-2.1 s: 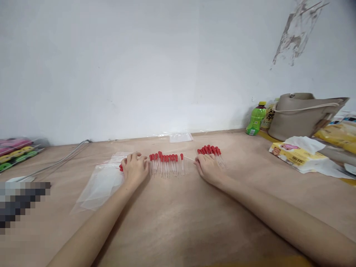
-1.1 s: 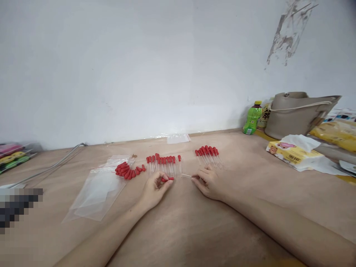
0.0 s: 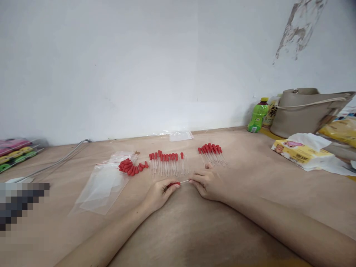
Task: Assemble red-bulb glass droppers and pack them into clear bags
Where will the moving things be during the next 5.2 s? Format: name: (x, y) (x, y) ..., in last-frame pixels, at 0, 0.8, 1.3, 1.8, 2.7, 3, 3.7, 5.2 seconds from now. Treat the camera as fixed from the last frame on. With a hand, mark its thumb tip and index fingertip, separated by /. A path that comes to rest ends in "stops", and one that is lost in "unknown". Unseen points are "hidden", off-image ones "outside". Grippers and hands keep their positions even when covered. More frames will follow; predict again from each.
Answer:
clear glass dropper tube: (185, 182) (184, 187) (185, 183) (204, 153) hidden hidden hidden hidden
red rubber bulb: (175, 183) (174, 190) (176, 185) (200, 145) hidden hidden hidden hidden
clear glass dropper tube: hidden hidden hidden hidden (187, 161) (187, 157) (195, 165) (187, 180)
red rubber bulb: hidden hidden hidden hidden hidden hidden (144, 165) (178, 180)
left hand: (178, 186)/(182, 186) (179, 190)/(180, 190) (178, 188)/(177, 178) (169, 183)/(168, 183) (167, 177)/(165, 173) (166, 175)/(165, 174) (148, 165)/(145, 165) (180, 183)/(182, 182)
right hand: (193, 180)/(190, 183) (187, 186)/(190, 193) (189, 181)/(191, 188) (205, 149)/(207, 152) (186, 160)/(190, 164) (186, 160)/(189, 162) (201, 171)/(197, 168) (194, 183)/(194, 186)

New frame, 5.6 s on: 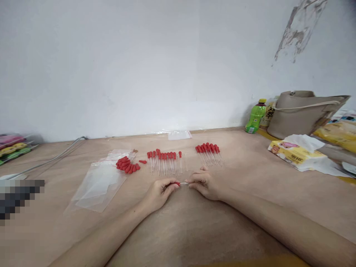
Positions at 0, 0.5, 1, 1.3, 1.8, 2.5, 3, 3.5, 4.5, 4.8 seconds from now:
clear glass dropper tube: (185, 183) (185, 183) (186, 185) (185, 185) (185, 186) (185, 186) (184, 188) (193, 175) hidden hidden
red rubber bulb: (176, 183) (175, 184) (175, 185) (174, 188) (172, 188) (174, 189) (173, 190) (184, 169) (196, 149) (196, 149)
left hand: (177, 185)/(181, 186) (178, 186)/(181, 184) (178, 188)/(180, 177) (178, 190)/(180, 178) (180, 189)/(182, 181) (180, 191)/(181, 191) (180, 191)/(182, 192) (175, 186)/(174, 181) (172, 181)/(164, 187) (154, 168)/(155, 166)
right hand: (191, 185)/(188, 186) (191, 184)/(187, 184) (193, 185)/(193, 187) (191, 185)/(192, 189) (190, 185)/(195, 192) (190, 187)/(189, 191) (186, 188)/(192, 195) (197, 178)/(200, 185) (184, 158)/(190, 162) (189, 158)/(191, 161)

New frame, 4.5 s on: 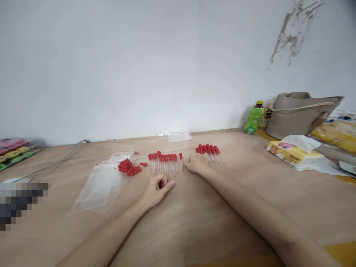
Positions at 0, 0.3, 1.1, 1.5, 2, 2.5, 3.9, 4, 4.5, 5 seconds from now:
clear glass dropper tube: (185, 164) (187, 158) (190, 169) (185, 175) (184, 178) (185, 185) (186, 184) (192, 175) (203, 152) hidden
red rubber bulb: (144, 165) (146, 162) (151, 157) (173, 176) (174, 179) (176, 186) (176, 184) (183, 175) (200, 146) (200, 146)
left hand: (173, 182)/(166, 188) (156, 169)/(157, 168) (152, 160)/(155, 159) (176, 180)/(170, 181) (177, 182)/(178, 180) (180, 188)/(182, 190) (178, 187)/(180, 178) (176, 184)/(175, 171) (162, 167)/(169, 178) (160, 165)/(169, 173)
right hand: (185, 160)/(190, 163) (189, 160)/(191, 163) (198, 171)/(195, 171) (194, 178)/(192, 179) (190, 182)/(190, 184) (192, 184)/(189, 187) (190, 183)/(192, 186) (196, 174)/(197, 178) (204, 150)/(206, 155) (181, 160)/(185, 155)

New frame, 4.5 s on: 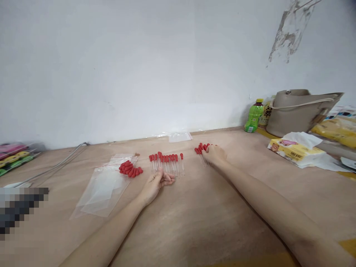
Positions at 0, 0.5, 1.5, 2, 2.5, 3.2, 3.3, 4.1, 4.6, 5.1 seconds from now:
clear glass dropper tube: hidden hidden hidden hidden (193, 151) (191, 174) (188, 178) (188, 186) stops
red rubber bulb: hidden hidden hidden hidden (157, 167) (176, 180) (177, 180) (179, 187) (177, 182) (177, 185)
red-bulb glass dropper: (182, 160) (182, 160) (188, 156) (185, 156) (191, 155) stops
left hand: (164, 168)/(171, 179) (161, 165)/(171, 174) (167, 172)/(167, 180) (145, 169)/(140, 171) (158, 170)/(159, 170) (179, 181)/(181, 181) (179, 181)/(180, 182) (182, 189)/(183, 191) (180, 185)/(182, 182) (181, 188)/(182, 186)
right hand: (205, 150)/(207, 154) (182, 161)/(186, 156) (188, 158)/(190, 157) (185, 161)/(186, 162) (193, 153)/(194, 157) (197, 177)/(191, 176) (195, 181)/(189, 179) (195, 184)/(189, 186) (195, 181)/(194, 183) (193, 183)/(193, 188)

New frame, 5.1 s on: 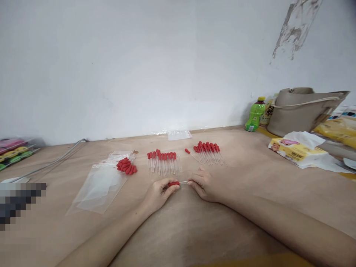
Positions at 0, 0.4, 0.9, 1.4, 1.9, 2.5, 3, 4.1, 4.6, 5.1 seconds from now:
clear glass dropper tube: (185, 182) (184, 181) (194, 153) (193, 155) hidden hidden hidden hidden hidden hidden
red rubber bulb: (174, 183) (174, 182) (189, 147) (191, 148) (191, 148) hidden hidden hidden hidden hidden
clear glass dropper tube: hidden hidden hidden hidden hidden hidden (195, 151) (197, 161) (195, 158) (188, 170)
pile of red rubber bulbs: (127, 167) (127, 167) (127, 167) (127, 167) (127, 167) (127, 167) (127, 167) (146, 163) stops
row of red-bulb glass droppers: (163, 160) (163, 160) (163, 160) (163, 160) (163, 160) (170, 158) (175, 157) stops
stack of clear plastic bags: (100, 185) (100, 185) (100, 185) (100, 185) (100, 185) (100, 185) (100, 185) (111, 177) stops
left hand: (178, 186)/(179, 185) (178, 185)/(179, 182) (167, 177)/(167, 170) (168, 178)/(170, 175) (160, 172)/(159, 169) (173, 168)/(168, 156) (154, 160)/(152, 154) (150, 168)/(151, 157) (145, 157)/(146, 156) (172, 179)/(170, 178)
right hand: (190, 182)/(190, 186) (188, 182)/(190, 187) (195, 152)/(199, 159) (193, 153)/(197, 156) (183, 156)/(190, 160) (186, 156)/(190, 161) (197, 152)/(200, 158) (202, 164)/(204, 167) (202, 164)/(203, 166) (197, 173)/(191, 173)

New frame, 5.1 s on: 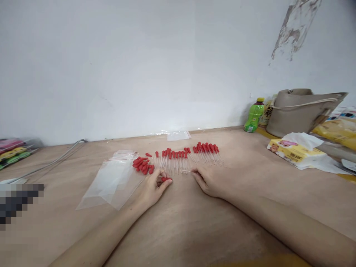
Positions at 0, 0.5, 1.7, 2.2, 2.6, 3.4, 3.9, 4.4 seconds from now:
clear glass dropper tube: (186, 171) (180, 176) (183, 180) (184, 184) (183, 184) (193, 154) hidden hidden
red rubber bulb: (166, 179) (170, 175) (171, 182) (173, 185) (173, 185) (189, 150) hidden hidden
left hand: (170, 180)/(168, 180) (172, 175)/(174, 176) (176, 184)/(177, 183) (179, 188)/(180, 187) (177, 188)/(177, 178) (184, 192)/(188, 183) (192, 180)/(191, 163) (155, 150)/(155, 149)
right hand: (195, 175)/(190, 174) (188, 179)/(182, 178) (190, 181)/(188, 182) (187, 183)/(187, 188) (188, 183)/(190, 188) (191, 153)/(196, 156) (189, 158)/(191, 159) (201, 165)/(199, 166)

